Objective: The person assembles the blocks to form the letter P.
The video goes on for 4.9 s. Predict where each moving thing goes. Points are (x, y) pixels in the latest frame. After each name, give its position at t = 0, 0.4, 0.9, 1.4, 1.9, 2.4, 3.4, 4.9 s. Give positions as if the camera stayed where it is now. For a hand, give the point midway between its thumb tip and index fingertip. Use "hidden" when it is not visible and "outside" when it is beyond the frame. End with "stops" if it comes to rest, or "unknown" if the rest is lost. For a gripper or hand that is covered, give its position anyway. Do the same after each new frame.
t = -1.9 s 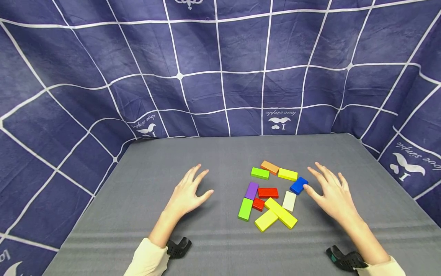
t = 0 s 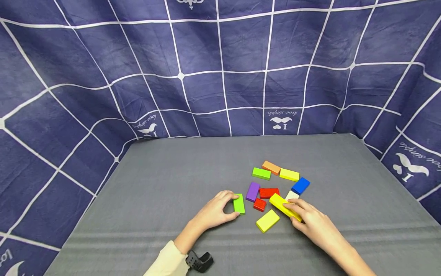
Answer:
long yellow block: (286, 208) (257, 217) (240, 225) (236, 225) (232, 224) (234, 220) (233, 220) hidden
green block: (238, 204) (230, 194) (230, 194) (230, 194) (229, 194) (230, 194) (230, 193) hidden
red rectangular block: (269, 192) (269, 192) (269, 192) (269, 192) (269, 192) (269, 192) (269, 192) (242, 173)
left hand: (236, 208) (227, 199) stops
right hand: (287, 215) (258, 226) (238, 237) (230, 237) (227, 235) (229, 229) (254, 203) (242, 175)

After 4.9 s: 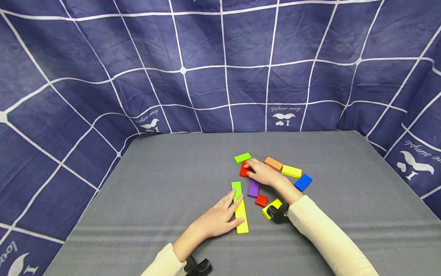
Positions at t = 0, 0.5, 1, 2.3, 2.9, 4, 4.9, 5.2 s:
long yellow block: hidden (244, 216) (244, 217) (252, 220) stops
red rectangular block: (245, 169) (235, 174) (239, 174) (246, 177) stops
purple block: (254, 189) (254, 189) (254, 189) (254, 189) (259, 184) (257, 162) (261, 160) (261, 160)
right hand: (244, 172) (233, 177) (237, 178) (244, 183) (256, 183) (255, 160) (244, 167) (244, 170)

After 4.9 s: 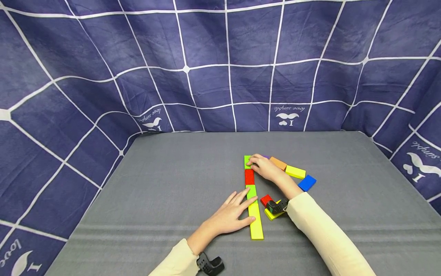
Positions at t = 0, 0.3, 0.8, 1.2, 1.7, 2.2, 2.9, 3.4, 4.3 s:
long yellow block: (256, 220) (256, 220) (256, 229) (257, 236) (259, 243) stops
green block: (252, 193) (252, 193) (253, 200) (254, 205) (255, 211) stops
red rectangular block: (249, 177) (249, 177) (250, 182) (251, 187) (253, 191) stops
green block: (248, 162) (247, 162) (248, 167) (248, 171) (252, 175) stops
purple block: (267, 158) (267, 158) (267, 158) (267, 158) (262, 168) (261, 161) (247, 157) (248, 159) (251, 162)
right hand: (247, 167) (247, 170) (248, 175) (248, 180) (255, 172) (260, 165) (246, 163) (247, 165) (250, 169)

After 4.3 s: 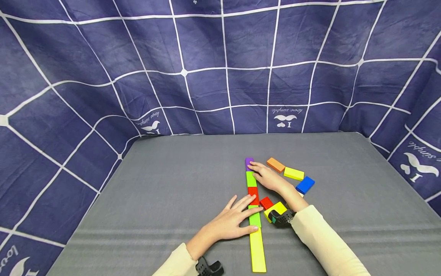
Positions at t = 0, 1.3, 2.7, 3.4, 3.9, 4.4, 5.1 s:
orange block: (276, 164) (265, 161) stops
short yellow block: (294, 174) (294, 174) (292, 172) (281, 165) stops
right hand: (249, 171) (267, 162) (292, 173) (280, 165) (279, 164) (284, 164) (304, 173)

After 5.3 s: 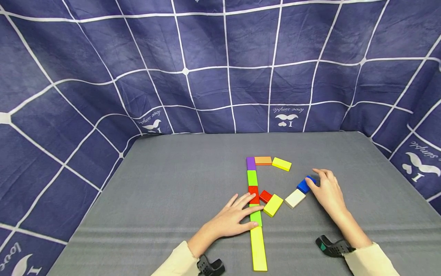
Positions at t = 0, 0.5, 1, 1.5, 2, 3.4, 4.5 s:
blue block: (306, 185) (304, 182) (300, 176) stops
right hand: (311, 176) (301, 181) (301, 176) (301, 178) (299, 178) (300, 194) (297, 193)

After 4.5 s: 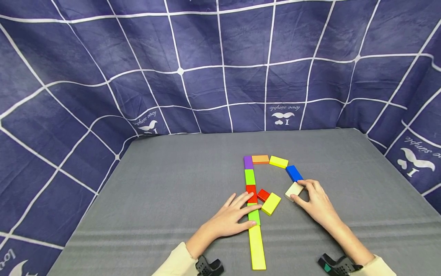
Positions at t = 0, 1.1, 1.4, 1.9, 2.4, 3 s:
small red square block: (263, 195) (263, 195) (263, 195) (263, 196) (263, 200) (264, 205)
right hand: (294, 191) (280, 208) (280, 207) (261, 198) (258, 203) (265, 209)

